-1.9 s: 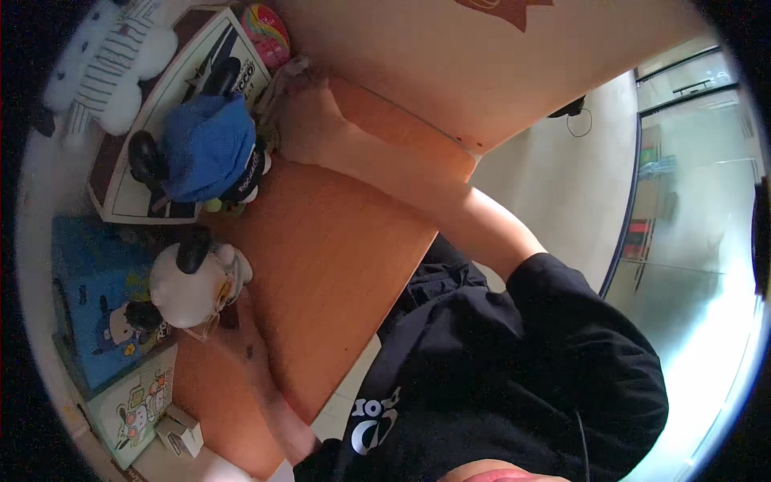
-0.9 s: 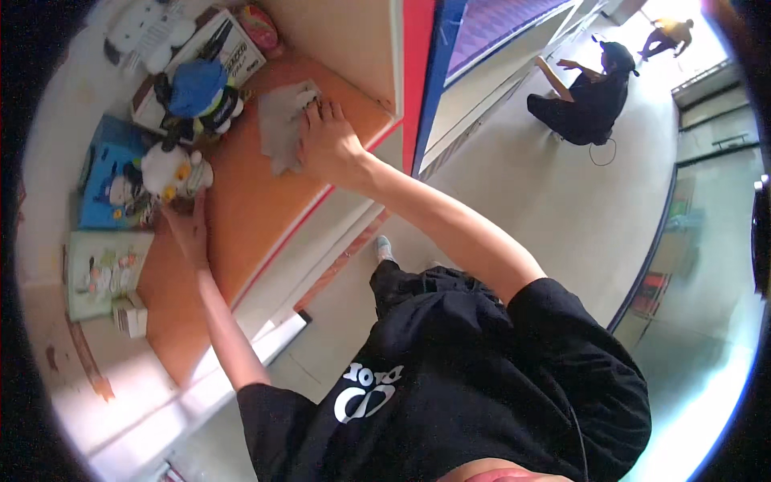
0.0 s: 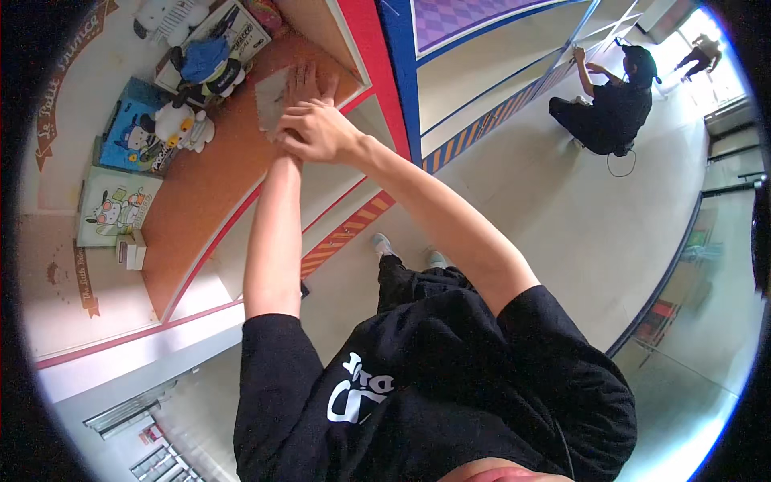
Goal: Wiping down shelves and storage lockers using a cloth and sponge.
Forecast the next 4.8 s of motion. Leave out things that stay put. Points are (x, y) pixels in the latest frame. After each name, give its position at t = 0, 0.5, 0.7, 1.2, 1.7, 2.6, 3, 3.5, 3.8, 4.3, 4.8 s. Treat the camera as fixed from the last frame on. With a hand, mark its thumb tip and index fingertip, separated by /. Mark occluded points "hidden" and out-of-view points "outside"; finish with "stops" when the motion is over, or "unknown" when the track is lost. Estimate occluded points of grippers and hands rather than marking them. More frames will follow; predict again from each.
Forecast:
grey cleaning cloth: (275, 99) (271, 96) (270, 87) (267, 64) (272, 75) (284, 103) (287, 99) (280, 105) (253, 135) (212, 192) (162, 269)
left hand: (275, 95)/(292, 66) (274, 101)/(291, 63) (272, 94)/(290, 54) (248, 109)/(261, 73) (279, 90)/(284, 57) (362, 81)/(317, 66) (369, 78)/(326, 61) (361, 87)/(330, 70) (334, 109)/(305, 89) (273, 146)/(256, 135) (199, 220)/(190, 218)
right hand: (283, 136)/(282, 134) (274, 134)/(288, 133) (272, 123)/(282, 123) (264, 92)/(270, 95) (272, 100)/(282, 104) (303, 119)/(298, 131) (303, 120)/(299, 128) (276, 138)/(274, 144) (245, 175)/(248, 176) (201, 240)/(209, 243) (159, 299)/(168, 306)

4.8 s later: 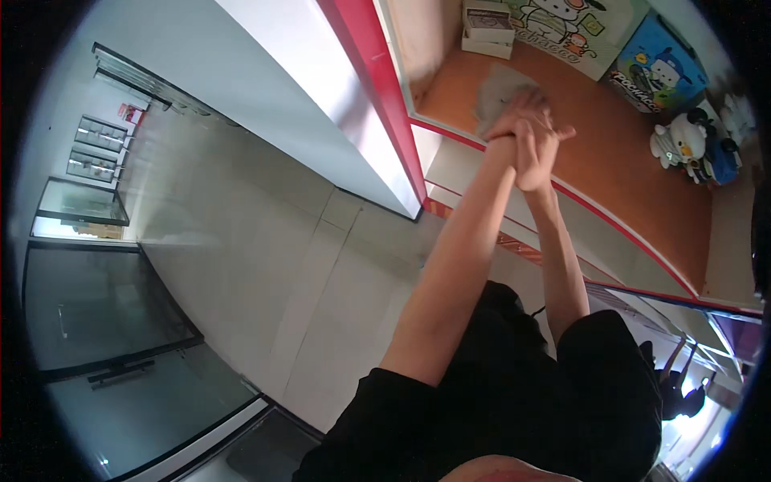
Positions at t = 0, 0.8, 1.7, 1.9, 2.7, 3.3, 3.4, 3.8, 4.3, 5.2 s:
grey cleaning cloth: (500, 94) (459, 84) (534, 143) (569, 159) (699, 254) (695, 253) (693, 249) (632, 196) (443, 80) (437, 93)
left hand: (561, 135)/(546, 113) (502, 113)/(485, 79) (570, 177)/(550, 129) (592, 199)/(578, 142) (686, 294)/(707, 261) (691, 279)/(699, 261) (693, 295)/(697, 269) (650, 231)/(660, 218) (465, 91)/(471, 72) (476, 77)/(475, 64)
right hand: (521, 131)/(500, 141) (457, 125)/(448, 136) (565, 199)/(553, 205) (602, 209)/(589, 211) (688, 277)/(689, 272) (676, 270)/(678, 265) (673, 265)/(675, 259) (639, 247)/(642, 232) (609, 173)/(602, 166) (607, 173)/(601, 172)

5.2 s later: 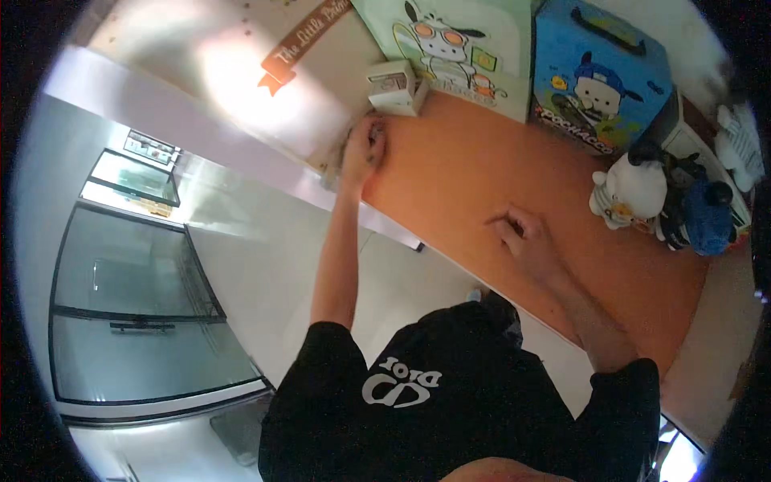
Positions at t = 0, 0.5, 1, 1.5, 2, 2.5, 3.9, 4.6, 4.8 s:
grey cleaning cloth: (342, 157) (392, 188) (342, 154) (344, 144) (338, 147) (346, 140) (440, 136) (439, 128) (437, 123)
left hand: (382, 136)/(383, 122) (439, 220)/(427, 185) (385, 139)/(383, 120) (382, 134)/(384, 120) (375, 122)/(376, 115) (385, 129)/(384, 117) (478, 134)/(485, 111) (476, 120)/(478, 105) (478, 119)/(479, 103)
right hand: (498, 228)/(488, 226) (500, 234)/(492, 232) (493, 244)/(486, 238) (494, 246)/(486, 240) (500, 245)/(492, 240) (499, 246)/(492, 240) (488, 253)/(482, 247) stops

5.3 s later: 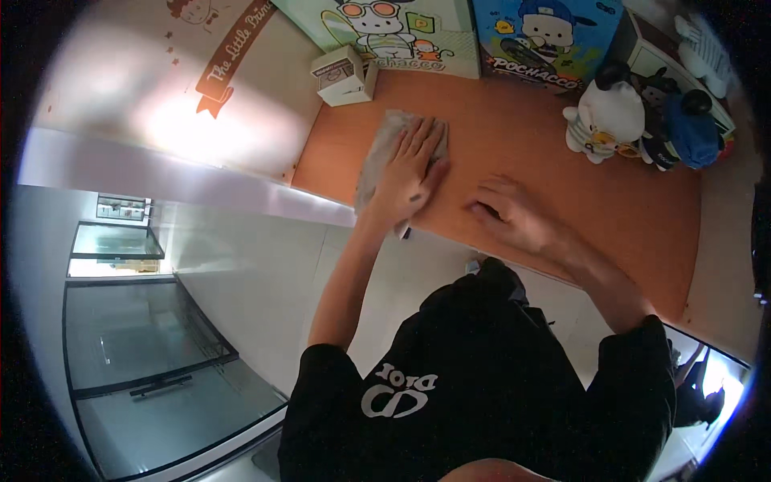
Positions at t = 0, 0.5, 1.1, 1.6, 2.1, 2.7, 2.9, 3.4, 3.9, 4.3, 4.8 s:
grey cleaning cloth: (395, 159) (417, 157) (422, 100) (421, 98) (419, 121) (408, 153) (411, 125) (408, 102) (407, 99) (413, 131) (412, 147)
left hand: (441, 161)/(441, 130) (416, 165)/(418, 144) (422, 87)/(420, 78) (421, 92)/(418, 79) (430, 120)/(422, 95) (417, 161)/(413, 128) (418, 131)/(417, 101) (414, 93)/(402, 77) (418, 89)/(404, 72) (425, 135)/(416, 104) (421, 153)/(414, 121)
right hand: (475, 214)/(469, 210) (476, 217)/(468, 212) (468, 233)/(460, 221) (466, 229)/(459, 216) (474, 216)/(467, 210) (476, 215)/(467, 211) (472, 222)/(465, 213) (468, 229)/(458, 218) (470, 216)/(461, 208) stops

